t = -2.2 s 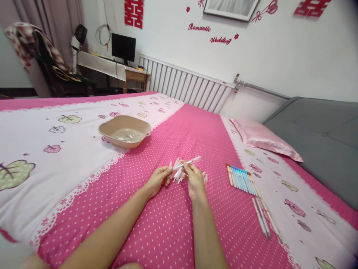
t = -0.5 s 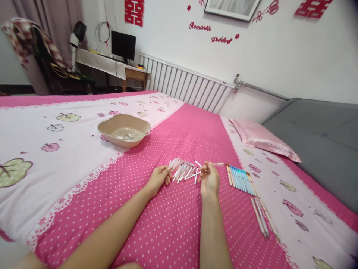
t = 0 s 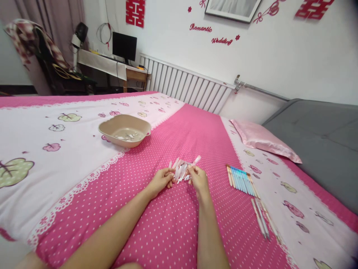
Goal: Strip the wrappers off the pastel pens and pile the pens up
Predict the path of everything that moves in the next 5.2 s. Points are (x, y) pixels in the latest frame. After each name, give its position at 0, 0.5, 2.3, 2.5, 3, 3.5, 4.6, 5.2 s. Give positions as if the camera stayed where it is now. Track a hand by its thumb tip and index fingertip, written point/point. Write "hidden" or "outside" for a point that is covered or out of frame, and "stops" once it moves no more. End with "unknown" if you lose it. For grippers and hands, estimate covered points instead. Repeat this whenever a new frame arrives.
pale pink pen: (194, 164) (180, 174) hidden hidden hidden hidden hidden hidden
pastel pink pen: (258, 218) (258, 218) (253, 210) (224, 191) (166, 164) (158, 171) stops
pastel lavender pen: (263, 218) (263, 218) (256, 211) (230, 193) (162, 164) (153, 167) (139, 164) (142, 166)
pastel peach patterned pen: (270, 220) (270, 220) hidden (233, 194) (160, 162) (149, 168) (133, 166) (136, 168)
left hand: (176, 175)/(176, 171) (176, 174)/(175, 171) (165, 171)/(164, 167) (166, 175)/(164, 171) (156, 175)/(159, 173) (157, 183)/(159, 182) (151, 179)/(147, 176) (152, 179)/(147, 188)
right hand: (188, 165)/(187, 171) (185, 167)/(187, 177) (241, 211)/(240, 208) (215, 192)/(216, 190) (160, 163)/(160, 164) (159, 168)/(156, 172) (162, 167)/(161, 173) (161, 169)/(162, 174)

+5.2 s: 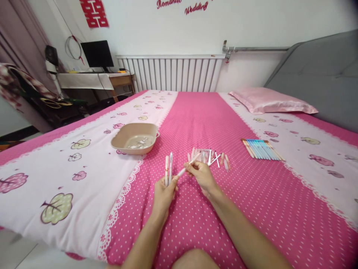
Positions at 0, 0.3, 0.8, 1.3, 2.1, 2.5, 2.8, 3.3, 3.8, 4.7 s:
left hand: (180, 175)/(177, 184) (179, 175)/(176, 188) (181, 176)/(177, 176) (179, 176)/(175, 177) (175, 173)/(174, 177) (178, 175)/(174, 178) (174, 173)/(176, 181) (177, 174)/(172, 185) stops
right hand: (184, 163)/(186, 168) (184, 165)/(185, 167) (187, 162)/(188, 157) (188, 162)/(189, 158) (188, 162)/(189, 156) (188, 162)/(188, 156) (188, 163)/(188, 155) (188, 161)/(189, 160) (189, 163)/(191, 156) (188, 162)/(190, 161)

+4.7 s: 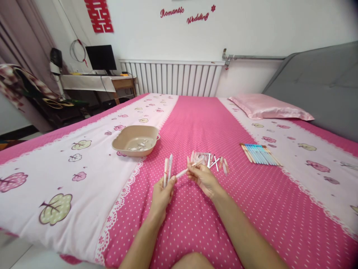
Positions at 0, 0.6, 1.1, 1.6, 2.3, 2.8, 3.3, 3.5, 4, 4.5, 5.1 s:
pastel pink pen: (189, 169) (189, 168) (191, 169) (197, 165) (208, 158) hidden hidden hidden hidden hidden hidden
pastel lavender pen: (170, 169) (169, 168) (170, 168) (171, 169) (167, 170) (169, 170) (169, 171) (169, 171) (177, 173) (184, 170) (186, 168)
pastel peach patterned pen: (166, 173) (165, 172) (165, 172) (166, 173) (163, 173) (165, 174) (165, 174) (165, 174) (173, 175) (169, 172) (168, 172)
left hand: (176, 176)/(173, 186) (176, 176)/(172, 186) (176, 176)/(173, 185) (176, 177)/(174, 185) (175, 176)/(168, 187) (179, 177)/(176, 180) (178, 178)/(174, 181) (177, 179)/(174, 181) (183, 182)/(179, 185) (180, 180)/(177, 179) (177, 178)/(175, 185)
right hand: (188, 165)/(190, 164) (190, 166)/(191, 159) (196, 161)/(196, 158) (215, 153)/(212, 153) (202, 157)/(200, 161) (177, 174)/(177, 177) (183, 170)/(185, 166) (184, 170)/(185, 161) (175, 175)/(174, 178) (184, 165)/(184, 171) (184, 167)/(185, 169)

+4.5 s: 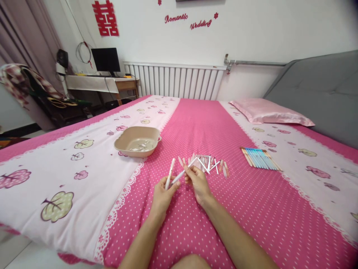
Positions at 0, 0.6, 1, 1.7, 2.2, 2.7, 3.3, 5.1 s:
pastel lavender pen: (184, 171) (187, 170) (188, 170) (186, 169) (186, 169) (185, 170) (185, 169) (198, 162)
pastel peach patterned pen: (170, 173) (169, 173) (168, 173) (164, 172) (169, 174) (166, 172) (165, 173) (161, 172)
left hand: (181, 181)/(177, 180) (177, 179)/(175, 186) (175, 178)/(174, 189) (171, 176)/(176, 183) (180, 182)/(175, 178) (172, 175)/(175, 184) (172, 176)/(174, 186) (169, 175)/(170, 184)
right hand: (185, 167)/(185, 172) (185, 168)/(185, 171) (184, 169)/(184, 171) (185, 168)/(184, 164) (187, 167)/(186, 165) (185, 168)/(185, 164) (185, 169)/(185, 165) (193, 164)/(194, 172)

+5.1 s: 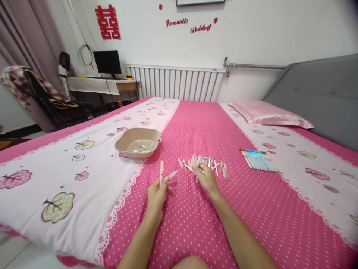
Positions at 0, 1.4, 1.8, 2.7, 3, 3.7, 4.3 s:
pastel peach patterned pen: (162, 173) (174, 179) (184, 176) (185, 174) stops
left hand: (169, 176)/(170, 186) (177, 186)/(175, 179) (179, 187)/(176, 180) (177, 183)/(175, 180) (172, 180)/(176, 192) (172, 180)/(176, 188) (170, 179)/(174, 191)
right hand: (193, 165)/(194, 173) (197, 165)/(198, 164) (181, 174)/(184, 175) (184, 171)/(183, 170) stops

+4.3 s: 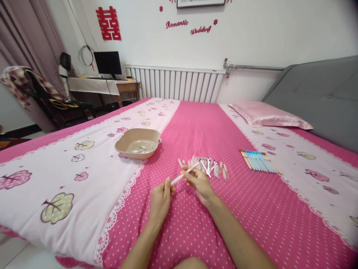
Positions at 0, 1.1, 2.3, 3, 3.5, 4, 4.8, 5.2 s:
pastel peach patterned pen: (185, 173) (186, 173) (200, 168) (198, 169) hidden hidden hidden hidden
left hand: (170, 179)/(174, 192) (167, 178)/(172, 192) (164, 176)/(174, 183) (166, 176)/(174, 187) (172, 179)/(174, 185) (187, 189)/(182, 186) (183, 189)/(181, 190) (183, 190)/(181, 192)
right hand: (184, 172)/(183, 168) (197, 163)/(195, 166) (198, 164)/(197, 164) (197, 168)/(194, 166) (183, 175)/(181, 174) unknown

